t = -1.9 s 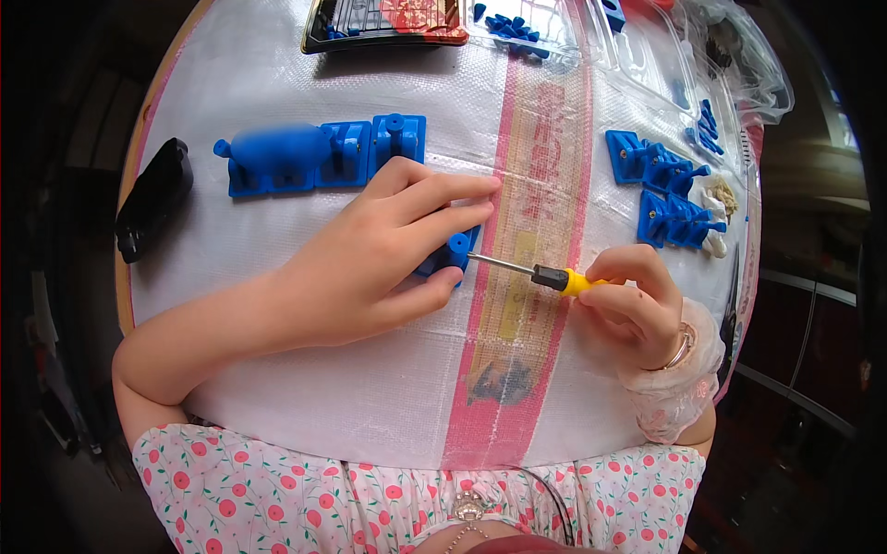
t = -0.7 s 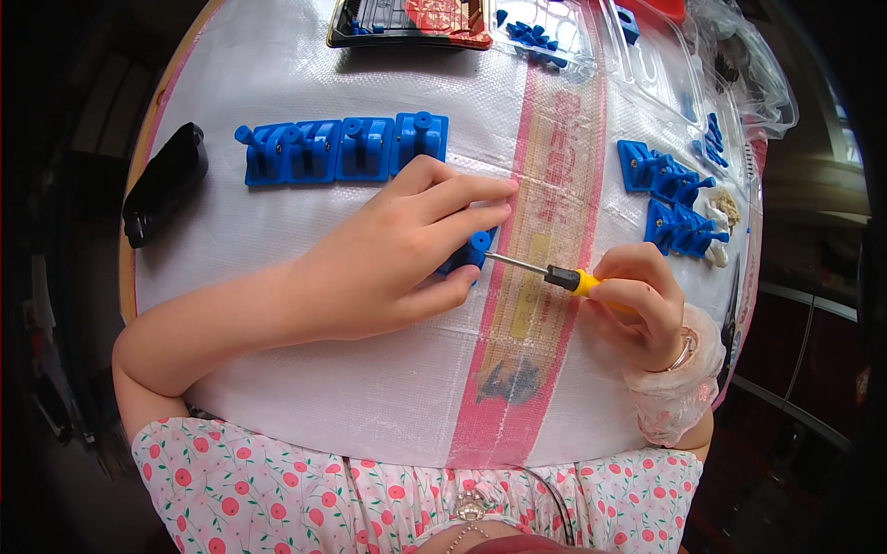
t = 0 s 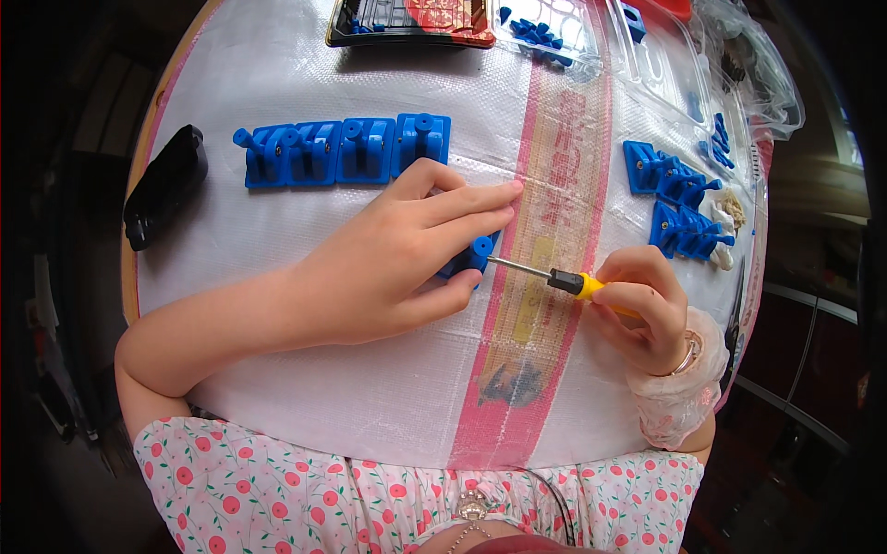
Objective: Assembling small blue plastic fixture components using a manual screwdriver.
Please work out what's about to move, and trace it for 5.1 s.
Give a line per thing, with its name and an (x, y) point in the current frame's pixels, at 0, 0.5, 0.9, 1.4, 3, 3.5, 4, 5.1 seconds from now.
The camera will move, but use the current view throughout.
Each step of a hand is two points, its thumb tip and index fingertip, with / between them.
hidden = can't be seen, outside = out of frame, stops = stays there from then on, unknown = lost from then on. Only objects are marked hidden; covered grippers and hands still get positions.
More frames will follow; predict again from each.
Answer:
right hand: (593, 302)/(593, 290) (593, 301)/(594, 293) (592, 303)/(593, 292) (594, 302)/(596, 296) (589, 321)/(603, 313) stops

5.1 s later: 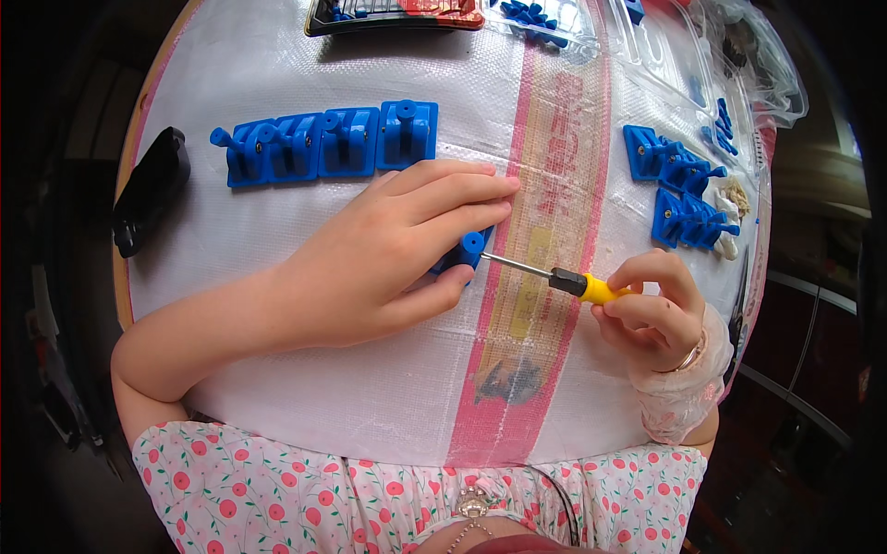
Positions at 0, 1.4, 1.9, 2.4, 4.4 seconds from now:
right hand: (593, 311)/(605, 304) (592, 308)/(603, 292) (587, 316)/(593, 303) (587, 314)/(592, 305) (586, 306)/(583, 288)

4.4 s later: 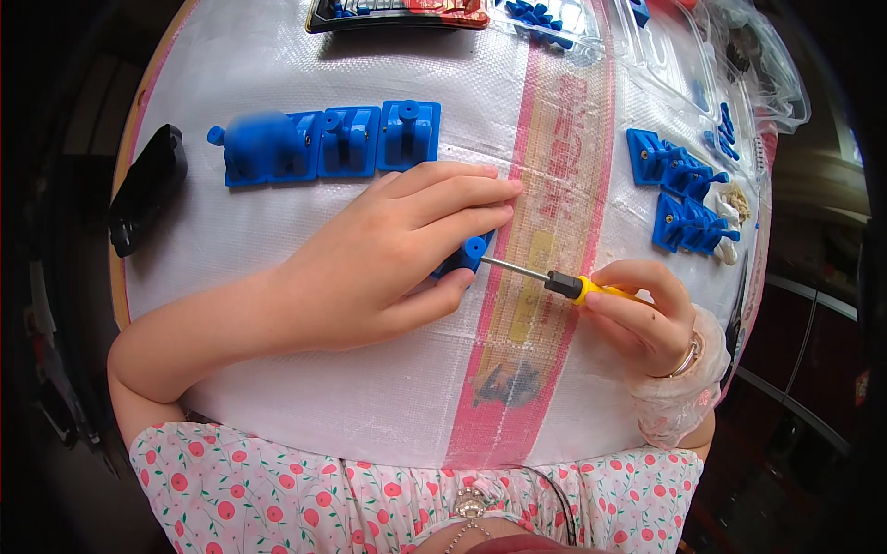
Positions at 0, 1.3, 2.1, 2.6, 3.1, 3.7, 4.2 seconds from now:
right hand: (587, 310)/(584, 292) (589, 321)/(582, 299) (583, 311)/(587, 292) (592, 302)/(604, 270) (599, 295)/(615, 263) (594, 303)/(605, 266) (593, 306)/(609, 267)

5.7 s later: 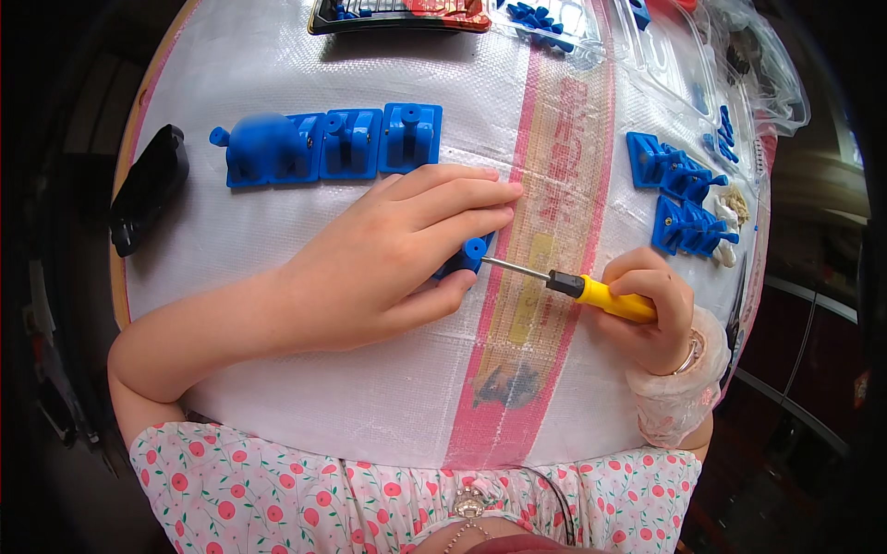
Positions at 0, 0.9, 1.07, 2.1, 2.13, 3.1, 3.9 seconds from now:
right hand: (579, 315)/(599, 283) (588, 310)/(611, 279) (595, 309)/(612, 268) (594, 313)/(608, 267) (593, 313)/(608, 269) (592, 310)/(605, 290) (599, 316)/(608, 279)

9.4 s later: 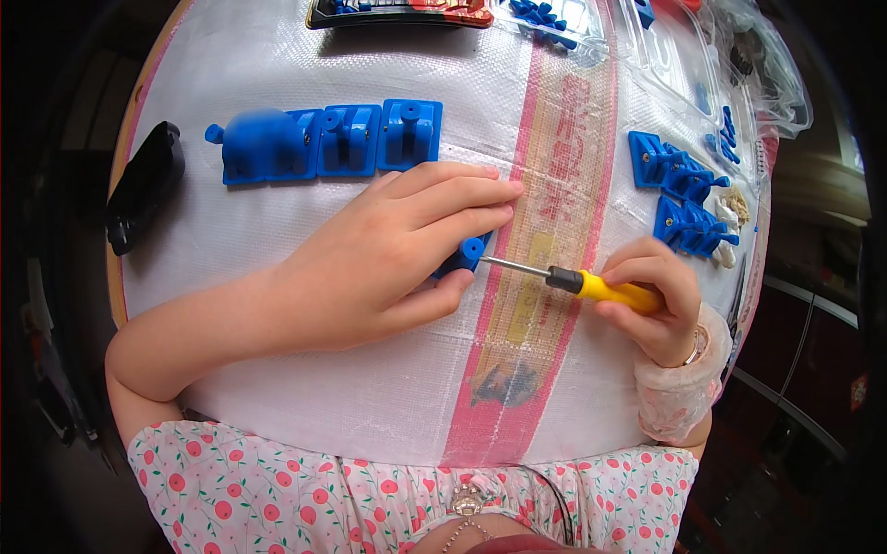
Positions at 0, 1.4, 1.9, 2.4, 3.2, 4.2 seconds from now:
right hand: (591, 312)/(607, 277) (596, 312)/(607, 290) (601, 310)/(609, 292) (600, 321)/(606, 307) (599, 322)/(605, 309) (596, 324)/(611, 280)

